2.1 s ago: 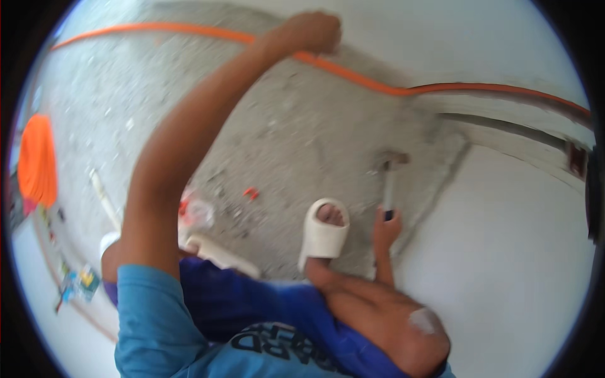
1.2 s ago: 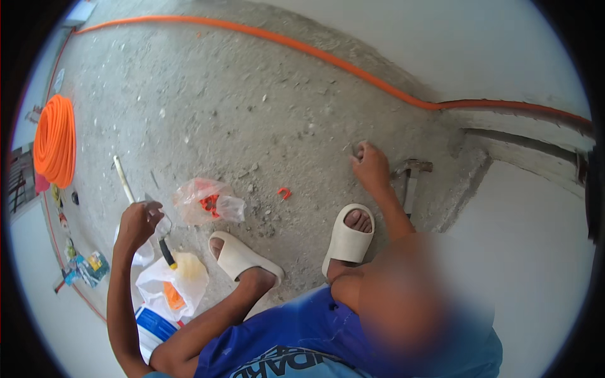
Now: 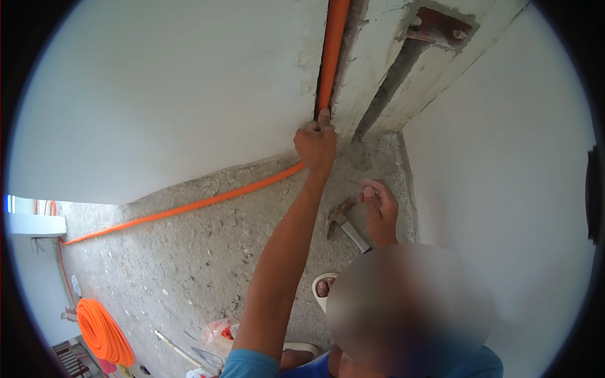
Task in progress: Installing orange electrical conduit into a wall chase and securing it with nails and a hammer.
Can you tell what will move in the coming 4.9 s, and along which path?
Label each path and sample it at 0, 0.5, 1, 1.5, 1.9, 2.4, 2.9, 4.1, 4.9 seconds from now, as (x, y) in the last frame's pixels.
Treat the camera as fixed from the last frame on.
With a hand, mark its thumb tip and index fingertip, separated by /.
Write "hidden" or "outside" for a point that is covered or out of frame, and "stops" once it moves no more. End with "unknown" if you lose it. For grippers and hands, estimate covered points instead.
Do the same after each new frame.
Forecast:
claw hammer: (350, 232) (350, 232) (350, 232) (350, 232) (350, 232) (350, 232) (357, 235) (343, 176) (336, 158)
orange corrugated conduit: (326, 94) (330, 59) (320, 109) (320, 109) (320, 109) (327, 80) (330, 80) stops
steel nail: (358, 182) (377, 152) (360, 90) (337, 155) (330, 120) (325, 100) (326, 102) hidden hidden
left hand: (325, 110)/(328, 132) (338, 109)/(336, 96) (345, 112)/(352, 111) (338, 165)/(334, 154) (331, 130)/(326, 123) (332, 100)/(327, 101) (334, 100)/(329, 100) (334, 102)/(334, 111) (337, 104)/(331, 107)
right hand: (364, 189)/(361, 185) (380, 156)/(387, 148) (362, 104)/(368, 98) (350, 156)/(347, 150) (345, 145)/(343, 140) (365, 224)/(366, 218) (367, 259)/(374, 243) (365, 197)/(360, 172) (365, 189)/(359, 163)

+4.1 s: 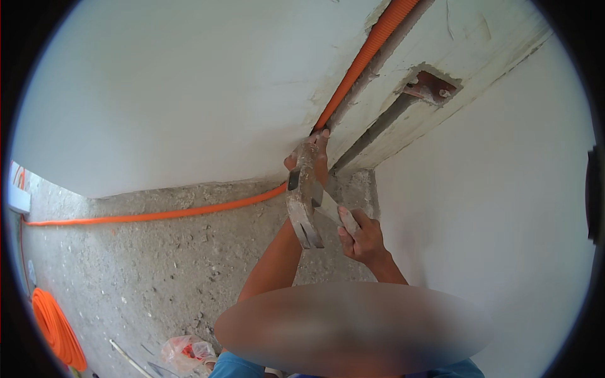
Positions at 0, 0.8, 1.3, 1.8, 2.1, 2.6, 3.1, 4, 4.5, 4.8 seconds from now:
claw hammer: (323, 201) (319, 185) (331, 188) (316, 270) (323, 273) (325, 260) (307, 267) (315, 255) (337, 248) hidden
orange corrugated conduit: (327, 113) (322, 115) (324, 114) (314, 141) (314, 141) (314, 141) (314, 141) (314, 141) (302, 48) (291, 30)
left hand: (321, 134)/(318, 143) (323, 137)/(316, 138) (320, 135)/(314, 142) (242, 257)/(239, 247) (131, 312)/(127, 303) (151, 348)/(150, 349) (130, 315)/(129, 314) unknown
right hand: (339, 223)/(340, 199) (340, 216)/(338, 192) (343, 218)/(343, 194) (322, 285)/(327, 278) (332, 282)/(337, 273) (341, 272)/(341, 257) (316, 275)/(319, 262) (324, 273)/(332, 263) (338, 230)/(345, 226) (413, 72)/(440, 61)

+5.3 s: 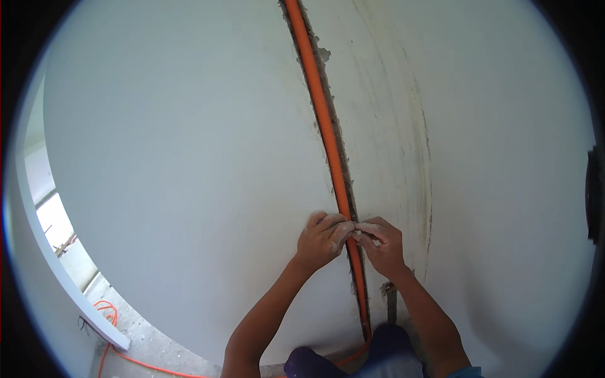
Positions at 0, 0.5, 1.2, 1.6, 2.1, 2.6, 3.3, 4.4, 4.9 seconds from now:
orange corrugated conduit: (351, 241) (340, 198) (336, 194) (337, 199) (332, 202) (338, 220) (347, 237) (359, 259) (357, 261)
steel nail: (356, 232) (373, 224) (370, 229) (373, 209) (342, 158) (374, 231) (398, 302) (397, 282) (387, 278)
left hand: (350, 231)/(352, 225) (344, 208)/(343, 189) (331, 171)/(334, 151) (333, 181)/(338, 142) (328, 181)/(337, 141) (342, 160)/(343, 157) (357, 201)/(358, 192) (358, 258)/(329, 243) (360, 259)/(329, 245)
right hand: (358, 236)/(359, 225) (375, 216)/(377, 207) (372, 223)/(372, 213) (381, 203)/(381, 195) (354, 158)/(352, 151) (389, 174)/(391, 165) (395, 310)/(397, 302) (399, 281)/(399, 274) (396, 276)/(397, 272)

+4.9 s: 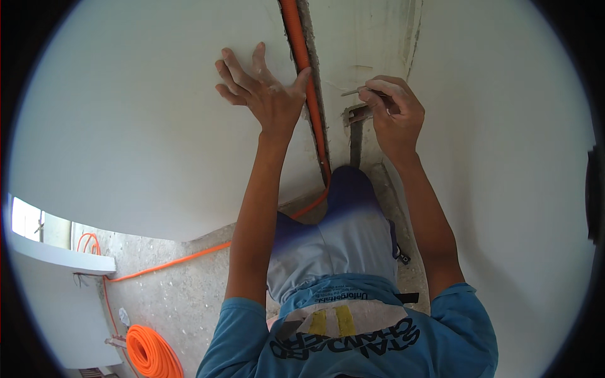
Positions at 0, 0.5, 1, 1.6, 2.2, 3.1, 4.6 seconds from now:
orange corrugated conduit: (310, 90) (313, 86) (299, 68) (302, 65) (302, 66) (310, 85) (299, 62)
steel nail: (353, 92) (319, 65) (306, 68) (312, 72) (312, 73) (314, 72) (315, 68)
left hand: (311, 68)/(262, 49) (310, 68)/(266, 56) (301, 72)/(288, 69) (303, 71)/(307, 70) (302, 70)/(306, 72) (303, 70)/(309, 72) (303, 65)/(304, 76)
right hand: (366, 91)/(368, 84) (328, 68)/(331, 63) (315, 75)/(316, 69) (320, 74)/(324, 70) (321, 76)/(325, 73) (368, 159)/(369, 154) (394, 225)/(394, 225)

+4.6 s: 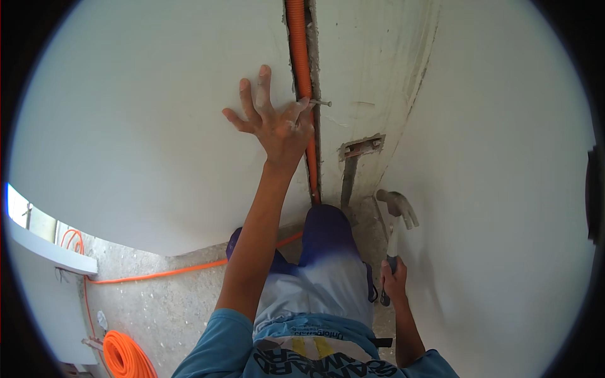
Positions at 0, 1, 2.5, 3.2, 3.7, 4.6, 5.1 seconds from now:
claw hammer: (393, 236) (356, 172) (370, 194) (336, 169) (375, 184) (381, 187) (362, 178)
steel nail: (320, 103) (311, 108) stops
left hand: (308, 98)/(309, 110) (301, 108)/(306, 111) (297, 110)/(307, 107) (298, 109)/(310, 108) (305, 108)/(307, 107) stops
right hand: (384, 262)/(384, 262) (341, 196)/(331, 192) (347, 202)/(337, 194) (322, 193)/(320, 187) (357, 203)/(348, 193) (364, 207)/(355, 196) (349, 198)/(341, 191)

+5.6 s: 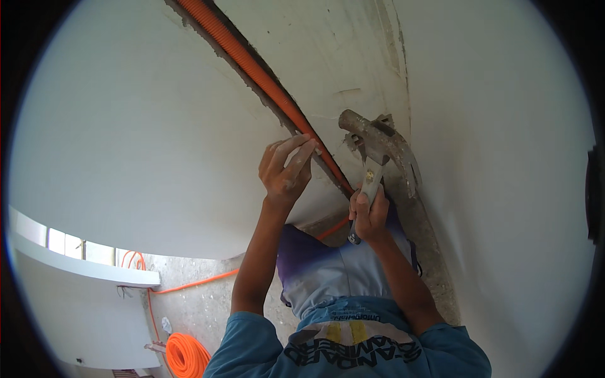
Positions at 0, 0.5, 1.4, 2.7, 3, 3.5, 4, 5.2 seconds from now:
claw hammer: (372, 174) (387, 160) (384, 140) (383, 177) (376, 173) (377, 172) (355, 170) (374, 173)
orange corrugated conduit: (307, 132) (307, 132) (307, 132) (297, 122) stops
steel nail: (317, 150) (331, 167) (315, 137) (319, 132) stops
left hand: (312, 145)/(315, 143) (338, 183)/(339, 173) (318, 139)/(329, 135) (306, 128)/(315, 129) stops
right hand: (361, 194)/(357, 186) (344, 182)/(355, 177) (356, 169)/(365, 160) (363, 200)/(368, 193) (367, 196)/(360, 190) (361, 191)/(354, 191) (352, 191)/(350, 192) (359, 189)/(357, 194)

